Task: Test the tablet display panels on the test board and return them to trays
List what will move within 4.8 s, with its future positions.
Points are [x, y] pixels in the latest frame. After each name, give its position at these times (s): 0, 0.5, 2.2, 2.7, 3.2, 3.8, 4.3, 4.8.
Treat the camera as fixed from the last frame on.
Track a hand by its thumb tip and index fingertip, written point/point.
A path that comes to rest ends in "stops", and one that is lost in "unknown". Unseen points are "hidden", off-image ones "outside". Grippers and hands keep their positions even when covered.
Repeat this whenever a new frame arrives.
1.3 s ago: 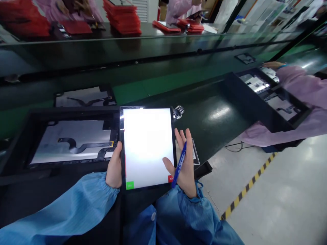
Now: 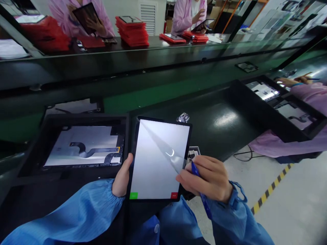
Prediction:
tablet display panel: [160, 160] [160, 162] [157, 165] [159, 165] [160, 158] [159, 158] [157, 157] [147, 145]
blue pen: [201, 191] [221, 179] [185, 130] [185, 129] [220, 142] [180, 178] [197, 162] [195, 162]
clear protective film: [162, 148] [166, 156] [136, 138] [141, 134] [160, 157] [159, 157] [155, 156] [145, 144]
left hand: [132, 151]/[145, 152] [139, 150]/[149, 154] [137, 147]/[145, 145] [139, 149]/[149, 146] [140, 150]/[153, 149] [140, 149]/[151, 150] [136, 151]/[146, 149] [125, 142]/[135, 138]
right hand: [179, 168]/[183, 173] [188, 166]/[198, 177] [176, 122]/[167, 122] [180, 121]/[169, 123] [207, 128]/[204, 123] [170, 167]/[164, 164] [191, 152]/[186, 151] [190, 151]/[186, 151]

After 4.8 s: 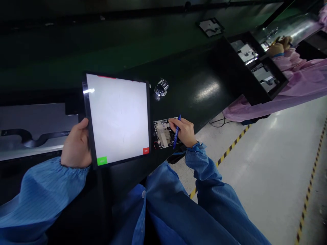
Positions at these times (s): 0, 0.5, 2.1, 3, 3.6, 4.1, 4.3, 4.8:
tablet display panel: [119, 120] [120, 117] hidden outside stops
tablet display panel: [36, 129] [36, 129] [36, 129] [49, 139] [60, 124] [129, 129] [129, 129] [129, 126]
blue pen: [177, 132] [165, 135] [194, 137] [183, 146] [171, 144] [175, 148] [193, 156] [154, 148]
left hand: [89, 120]/[104, 114] [91, 123]/[87, 115] unknown
right hand: [171, 122]/[168, 123] [159, 135]/[160, 132] [189, 124]/[188, 122] [174, 135]/[173, 131] [162, 140]/[162, 131] [167, 145]/[168, 135] [177, 139]/[173, 134] [126, 144]/[138, 148]

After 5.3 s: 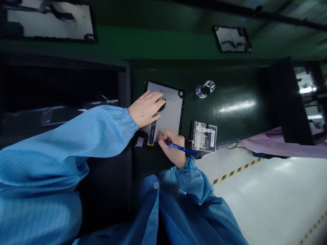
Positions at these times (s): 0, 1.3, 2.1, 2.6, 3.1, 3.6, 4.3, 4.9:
tablet display panel: [161, 117] [169, 119] [166, 117] [166, 117] [169, 118] [167, 122] [206, 129] [165, 129]
blue pen: [181, 148] [218, 135] [205, 142] [204, 141] [208, 138] [186, 143] [236, 148] [212, 149]
clear protective film: hidden hidden hidden hidden hidden hidden [202, 130] [164, 132]
left hand: [159, 113]/[164, 103] [187, 132]/[186, 129] [184, 135]/[182, 136] [185, 135]/[182, 136] [181, 133]/[181, 119] unknown
right hand: [161, 136]/[168, 145] [202, 132]/[207, 123] [196, 137]/[199, 130] [194, 137]/[198, 129] [191, 136]/[202, 120] [171, 155]/[184, 120] [221, 129]/[220, 118] [210, 137]/[207, 141]

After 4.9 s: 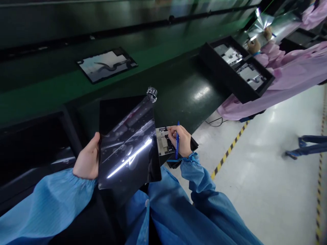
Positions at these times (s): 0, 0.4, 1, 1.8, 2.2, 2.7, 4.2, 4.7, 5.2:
tablet display panel: [129, 143] [130, 143] [129, 137] [135, 139] [138, 142] [138, 141] [139, 150] [145, 150] [139, 146]
blue pen: [177, 141] [175, 140] [162, 148] [178, 121] [173, 134] [192, 159] [163, 109] [165, 105] [190, 112]
clear protective film: [128, 146] [129, 144] [129, 137] [135, 139] [136, 140] [138, 148] [96, 123] [109, 127] [140, 146]
left hand: [100, 135]/[113, 131] [100, 132]/[113, 129] [100, 135]/[116, 129] [103, 136]/[118, 132] [105, 136]/[118, 133] [105, 136]/[118, 133] [114, 136]/[123, 133] [121, 142]/[129, 133] [119, 139]/[129, 134]
right hand: [171, 131]/[170, 135] [170, 130]/[171, 135] [151, 141]/[162, 114] [164, 105]/[162, 106] [158, 118]/[163, 127] [171, 152]/[177, 153] [153, 99]/[148, 98] [160, 96]/[152, 99] [179, 98]/[178, 95]

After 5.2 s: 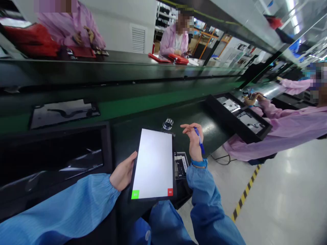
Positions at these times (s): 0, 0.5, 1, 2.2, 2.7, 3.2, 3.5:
tablet display panel: [154, 164] [152, 166] [138, 146] [135, 144] [138, 143] [142, 142] [129, 121]
blue pen: [200, 142] [164, 171] [187, 165] [168, 166] [170, 167] [175, 128] [177, 125]
clear protective film: [154, 164] [152, 166] [137, 146] [135, 144] [139, 144] [142, 145] [130, 124]
left hand: [140, 154]/[146, 152] [140, 154]/[148, 154] [118, 139]/[129, 138] [116, 136]/[127, 135] unknown
right hand: [192, 130]/[191, 128] [153, 165]/[150, 159] [181, 155]/[178, 156] [165, 166]/[167, 163] [167, 162]/[168, 162] [171, 124]/[169, 118] [171, 124]/[171, 122]

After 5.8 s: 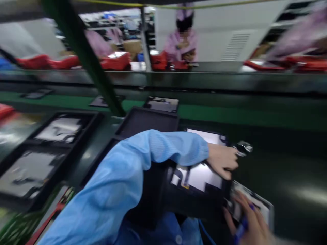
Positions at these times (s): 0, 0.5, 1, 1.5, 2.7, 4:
tablet display panel: [200, 163] [195, 168] [195, 166] [195, 165] [204, 167] [197, 164]
blue pen: [243, 226] outside [217, 210] [212, 206] [260, 216] [246, 212]
left hand: [230, 177]/[221, 170] [219, 172]/[229, 172] [200, 163]/[197, 163] [197, 162]/[197, 164] [224, 188]/[225, 186] [215, 187]/[215, 187]
right hand: [227, 211]/[234, 199] [263, 231]/[262, 216] [191, 179]/[199, 191] [192, 182]/[198, 195] [238, 186]/[245, 194] [237, 191]/[235, 186]

